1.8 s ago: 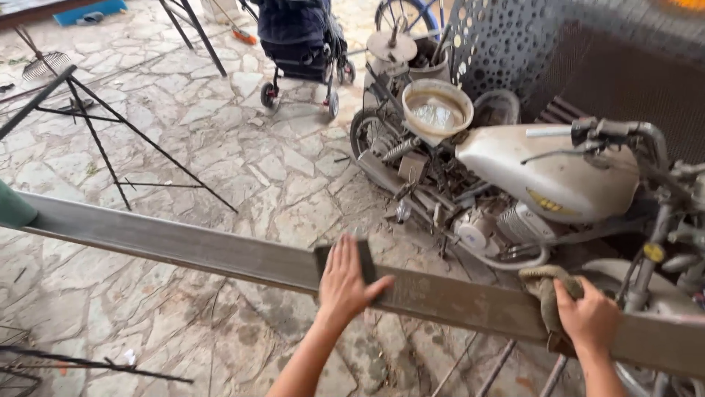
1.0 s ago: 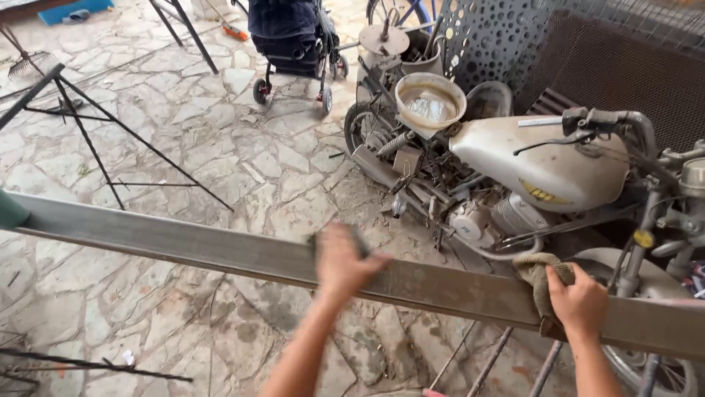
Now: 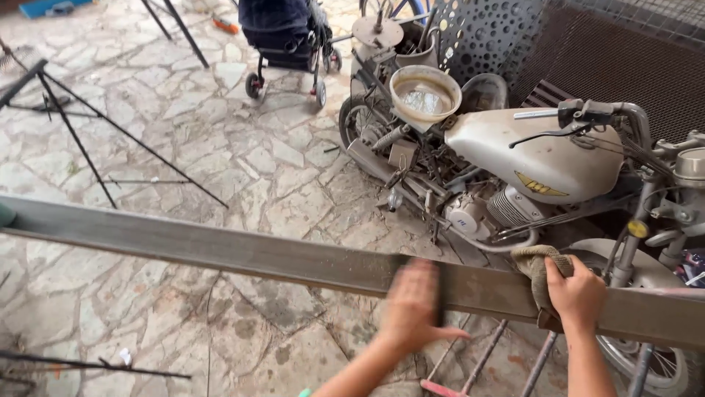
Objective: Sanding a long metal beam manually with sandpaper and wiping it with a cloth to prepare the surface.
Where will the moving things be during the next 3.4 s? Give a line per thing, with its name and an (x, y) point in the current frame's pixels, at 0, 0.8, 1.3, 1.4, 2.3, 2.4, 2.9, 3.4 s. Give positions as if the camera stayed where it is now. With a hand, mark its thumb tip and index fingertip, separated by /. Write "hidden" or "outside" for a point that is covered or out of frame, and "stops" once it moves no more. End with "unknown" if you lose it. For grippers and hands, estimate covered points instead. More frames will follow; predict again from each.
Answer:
dark sandpaper sheet: (416, 289) (354, 269) (404, 297) (311, 269) (309, 279) (257, 261) (337, 268) (403, 310)
left hand: (464, 342)/(428, 268) (410, 304)/(368, 248) (441, 334)/(400, 265) (359, 291)/(325, 248) (370, 303)/(330, 258) (331, 267)/(282, 235) (397, 296)/(361, 249) (441, 343)/(400, 270)

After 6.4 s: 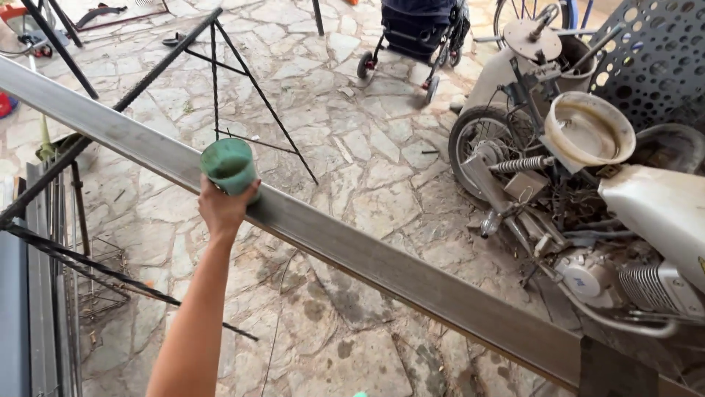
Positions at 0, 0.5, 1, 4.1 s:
green plastic cup: (230, 170) (248, 187) stops
left hand: (257, 183)/(216, 168) (273, 205)/(193, 196) outside (262, 177)/(259, 175)

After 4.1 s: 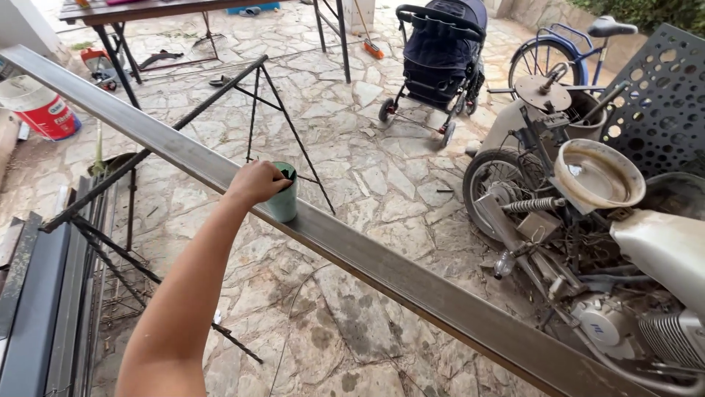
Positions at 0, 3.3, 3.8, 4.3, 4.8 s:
dark sandpaper sheet: hidden (432, 306) (355, 260) (430, 303) (525, 357)
left hand: (291, 183)/(288, 182) (496, 361)/(463, 285) (428, 275)/(376, 231) (472, 329)/(467, 283) outside/(556, 330)

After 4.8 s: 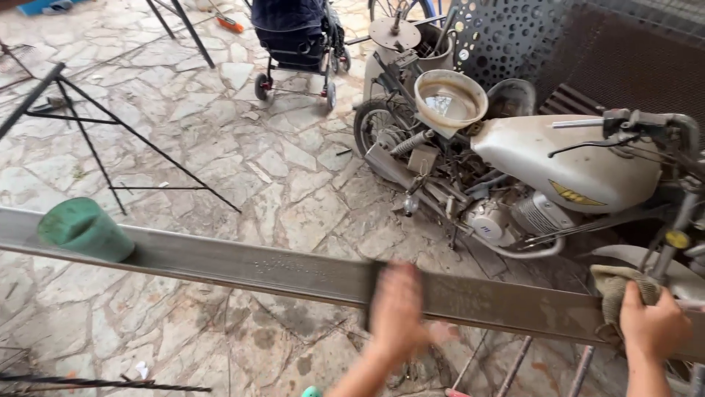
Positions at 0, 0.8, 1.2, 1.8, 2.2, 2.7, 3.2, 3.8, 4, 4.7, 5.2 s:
dark sandpaper sheet: (393, 296) (384, 298) (373, 284) (491, 319) (470, 307) (511, 332) (473, 335) (429, 298) (509, 330) (504, 342) (382, 272)
olive-brown cloth rag: (620, 294) (617, 302) (619, 303) (621, 302) (618, 304) (620, 306) (615, 305) (619, 303) (619, 307) (352, 308) (228, 233)
left hand: (447, 329)/(401, 265) (450, 317)/(404, 269) (439, 307)/(398, 254) (542, 360)/(507, 292) (528, 325)/(479, 276) (575, 365)/(511, 293) (524, 369)/(476, 300) (500, 314)/(445, 262) (586, 362)/(527, 297) (336, 301)/(325, 287) (234, 210)/(226, 215)
right hand: (633, 281)/(650, 292) (632, 285)/(645, 296) (631, 287)/(641, 301) (633, 286)/(645, 297) (631, 289)/(640, 295) (631, 291)/(642, 292) (626, 298)/(638, 296) (628, 293)/(644, 292) (637, 294)/(647, 294) (501, 355)/(506, 297) (331, 283)/(373, 245)

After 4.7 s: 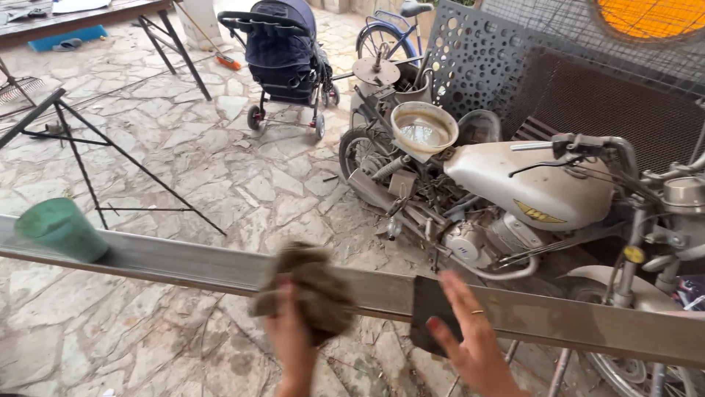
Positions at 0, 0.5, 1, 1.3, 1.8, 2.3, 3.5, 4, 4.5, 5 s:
dark sandpaper sheet: (437, 315) (340, 266) (308, 265) (291, 259) (249, 276) (306, 261) (337, 263) (322, 288) (340, 283) (337, 266)
olive-brown cloth rag: (306, 292) (203, 237) (204, 241) (201, 238) (199, 238) (211, 242) (213, 234) stops
left hand: (289, 282)/(284, 276) (209, 215)/(202, 220) (210, 214)/(209, 231) (202, 212)/(204, 234) (198, 211)/(199, 235) (215, 212)/(208, 221) (227, 234)/(209, 215) stops
right hand: (432, 325)/(441, 278) (293, 276)/(334, 244) (265, 273)/(314, 237) (236, 262)/(293, 234) (211, 287)/(247, 243) (261, 260)/(302, 231) (299, 275)/(334, 240) (282, 302)/(317, 255) (297, 286)/(332, 246) (295, 275)/(334, 242)

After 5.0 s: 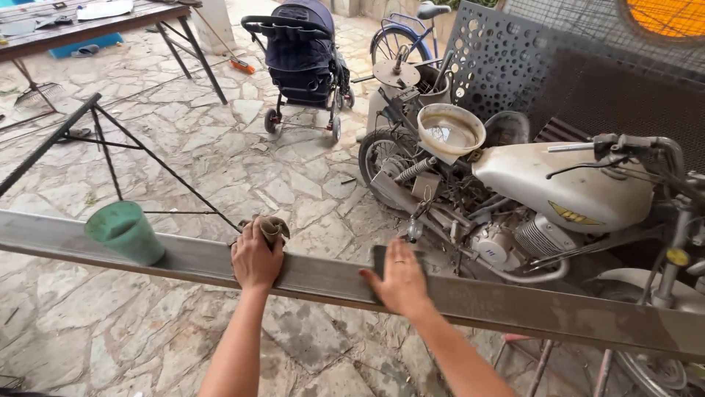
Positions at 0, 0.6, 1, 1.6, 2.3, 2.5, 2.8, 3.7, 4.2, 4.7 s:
dark sandpaper sheet: (398, 271) (423, 295) (432, 288) (403, 299) (413, 290) (439, 289) (437, 298) (394, 281) (383, 306) (426, 289)
right hand: (358, 280)/(390, 247) (379, 295)/(414, 257) (387, 284)/(421, 251) (365, 303)/(397, 261) (371, 299)/(406, 259) (392, 290)/(427, 255) (391, 302)/(429, 263) (350, 284)/(387, 250) (339, 315)/(372, 265) (380, 293)/(414, 255)

